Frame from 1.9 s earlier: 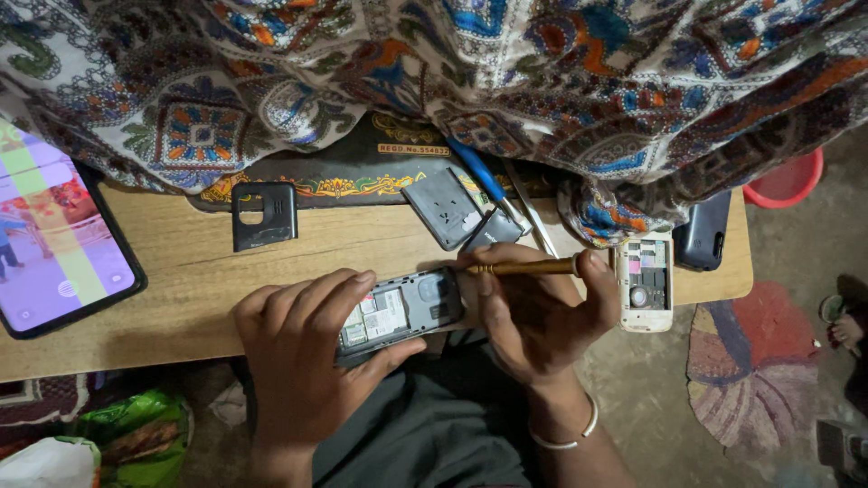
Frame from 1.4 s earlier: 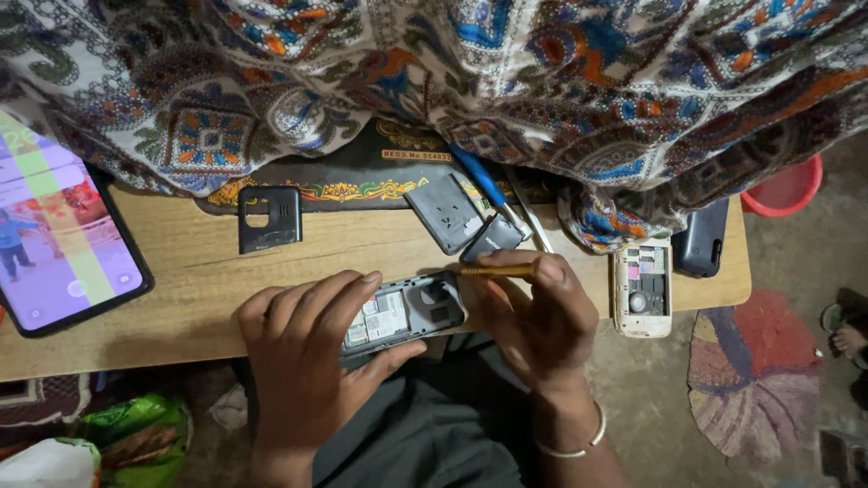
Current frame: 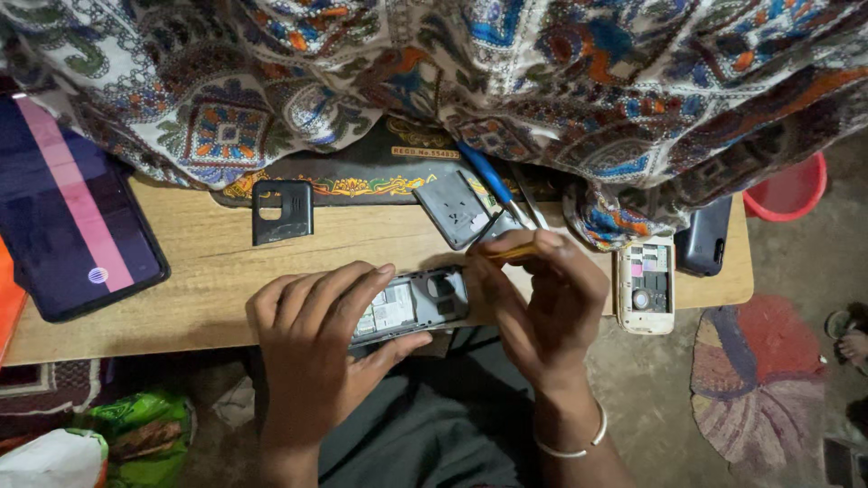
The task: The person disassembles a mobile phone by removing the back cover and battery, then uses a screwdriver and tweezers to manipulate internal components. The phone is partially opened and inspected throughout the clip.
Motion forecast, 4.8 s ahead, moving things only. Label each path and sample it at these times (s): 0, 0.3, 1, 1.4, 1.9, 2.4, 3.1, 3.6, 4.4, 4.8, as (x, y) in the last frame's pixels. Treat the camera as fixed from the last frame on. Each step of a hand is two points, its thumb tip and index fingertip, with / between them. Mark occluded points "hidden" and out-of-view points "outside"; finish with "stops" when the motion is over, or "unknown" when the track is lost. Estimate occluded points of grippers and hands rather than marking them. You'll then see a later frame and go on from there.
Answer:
gold screwdriver: (507, 253) (509, 253) (500, 255) (507, 249) (505, 251) (511, 252) (541, 250) (543, 203) (590, 289) (537, 320)
right hand: (478, 271)/(545, 237) (479, 275)/(549, 236) (476, 276)/(539, 237) (478, 274)/(547, 235) (479, 274)/(544, 238) (481, 269)/(549, 239) (523, 262)/(622, 232) (541, 207)/(545, 182) (578, 298)/(622, 263) (526, 326)/(595, 327)

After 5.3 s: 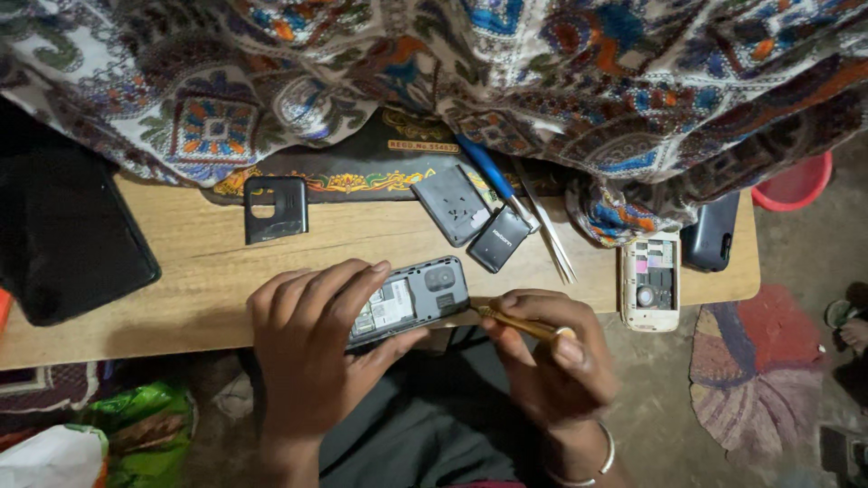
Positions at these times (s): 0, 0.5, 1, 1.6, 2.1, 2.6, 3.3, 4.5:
gold screwdriver: (518, 323) (507, 318) (506, 313) (513, 304) (511, 308) (514, 313) (509, 305) (516, 303)
left hand: (421, 334)/(378, 269) (414, 328)/(338, 254) (408, 326)/(337, 251) (409, 334)/(346, 250) (410, 330)/(351, 251) (410, 331)/(352, 252) stops
right hand: (504, 334)/(555, 335) (483, 314)/(547, 329) (476, 320)/(536, 313) (481, 306)/(548, 301) (498, 315)/(552, 311) (486, 324)/(553, 315) (480, 312)/(545, 301) (491, 312)/(566, 300)

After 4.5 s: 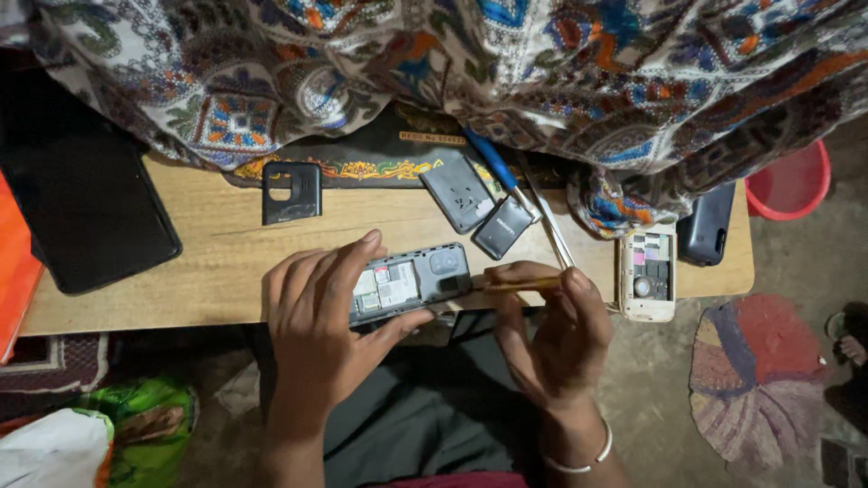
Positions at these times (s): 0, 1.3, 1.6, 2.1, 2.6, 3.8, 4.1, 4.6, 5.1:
grey keypad phone: (404, 285) (404, 283) (404, 286) (403, 283) (403, 282) (391, 293) (270, 265) (250, 252) (247, 247)
gold screwdriver: (519, 286) (519, 287) (521, 293) (521, 291) (558, 272) (498, 208) (391, 189) (357, 190) (352, 191)
left hand: (422, 317)/(368, 239) (424, 315)/(370, 240) (423, 317)/(372, 241) (423, 314)/(372, 241) (425, 313)/(373, 240) (415, 325)/(342, 255) (227, 305)/(287, 246) (192, 272)/(273, 224) (183, 258)/(270, 221)
right hand: (494, 298)/(568, 279) (499, 302)/(570, 285) (493, 305)/(568, 296) (497, 304)/(574, 293) (538, 289)/(645, 261) (504, 256)/(523, 222) (399, 266)/(388, 219) (378, 245)/(383, 197) (374, 248)/(382, 213)

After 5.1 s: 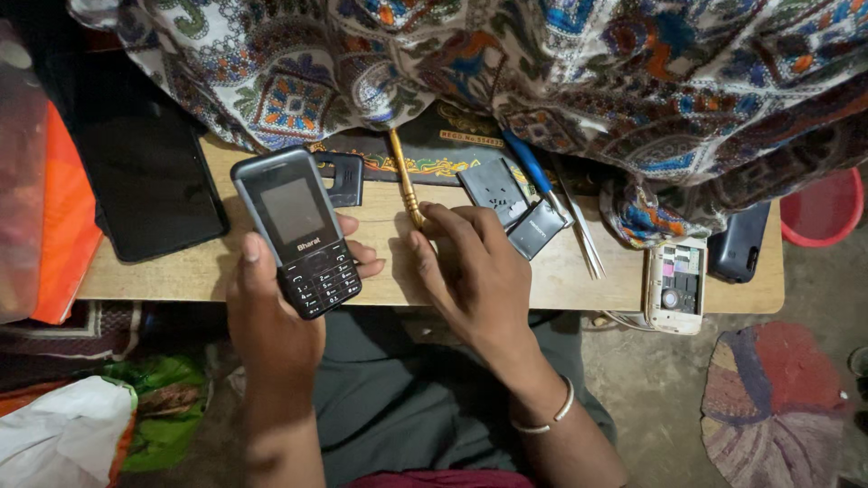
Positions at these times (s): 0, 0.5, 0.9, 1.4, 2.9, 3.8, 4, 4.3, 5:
grey keypad phone: (297, 233) (315, 248) (350, 250) (362, 241) (408, 288) (403, 254) (403, 256) (410, 256) (420, 265)
metal tweezers: (579, 221) (579, 221) (579, 221) (579, 221) (579, 221) (594, 220) (636, 234) (576, 334) (536, 313)
left hand: (240, 238)/(318, 210) (259, 256)/(332, 221) (309, 265)/(357, 220) (364, 287)/(372, 220) (410, 342)/(361, 255) (352, 229)/(418, 200) (355, 228)/(427, 213) (363, 229)/(436, 223) (355, 233)/(427, 193)
right hand: (415, 244)/(427, 211) (376, 306)/(370, 264) (394, 285)/(377, 269) (407, 279)/(390, 259) (449, 300)/(490, 268) (602, 258)/(619, 220) (611, 275)/(630, 236) (528, 310)/(535, 291) (490, 302)/(502, 287)

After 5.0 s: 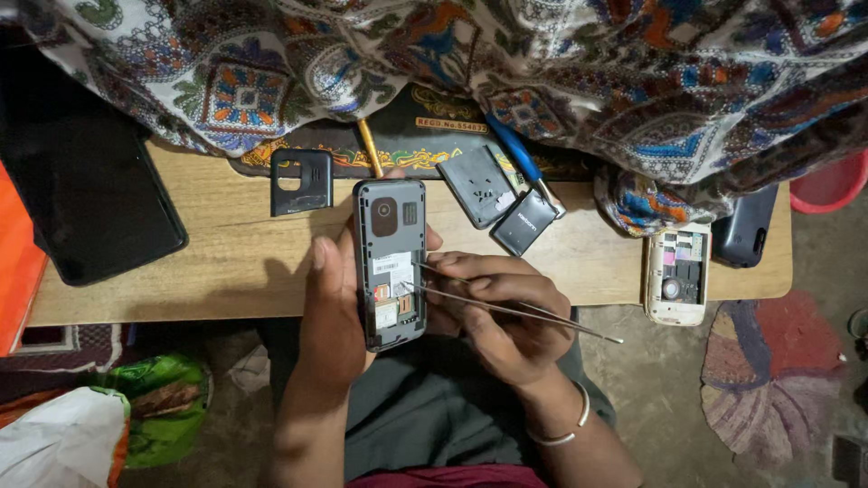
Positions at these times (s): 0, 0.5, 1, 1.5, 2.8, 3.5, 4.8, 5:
left hand: (309, 234)/(397, 180) (327, 229)/(403, 188) (343, 229)/(413, 190) (339, 229)/(410, 186) (350, 234)/(423, 192) (361, 234)/(413, 183) (366, 238)/(418, 186) (362, 236)/(420, 188)

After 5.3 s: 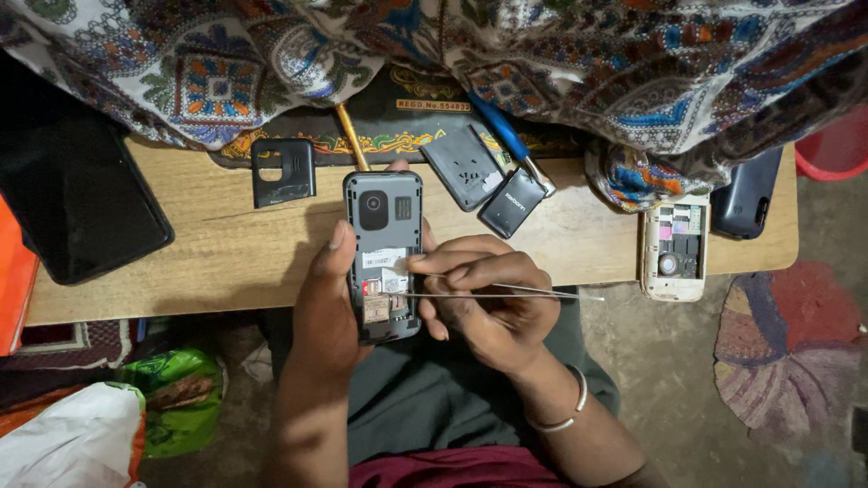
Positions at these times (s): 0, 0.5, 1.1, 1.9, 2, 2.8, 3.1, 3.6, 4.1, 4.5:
grey keypad phone: (384, 258) (386, 256) (382, 256) (383, 253) (382, 254) (371, 249) (366, 251) (364, 248) (360, 254) (376, 269)
metal tweezers: (496, 293) (500, 291) (498, 289) (509, 292) (508, 295) (560, 282) (614, 223) (595, 210) (560, 194) (567, 187)
left hand: (334, 221)/(398, 168) (338, 226)/(393, 172) (330, 227)/(395, 168) (337, 235)/(384, 167) (338, 238)/(382, 167) (318, 232)/(369, 162) (310, 233)/(362, 160) (307, 226)/(357, 153) (299, 236)/(339, 154) (342, 293)/(314, 203)
right hand: (450, 286)/(462, 274) (454, 279)/(468, 268) (444, 282)/(463, 267) (459, 288)/(478, 270) (460, 289)/(477, 271) (505, 283)/(513, 263) (587, 265)/(613, 219) (574, 240)/(602, 219) (570, 257)/(581, 221) (603, 264)/(617, 234)

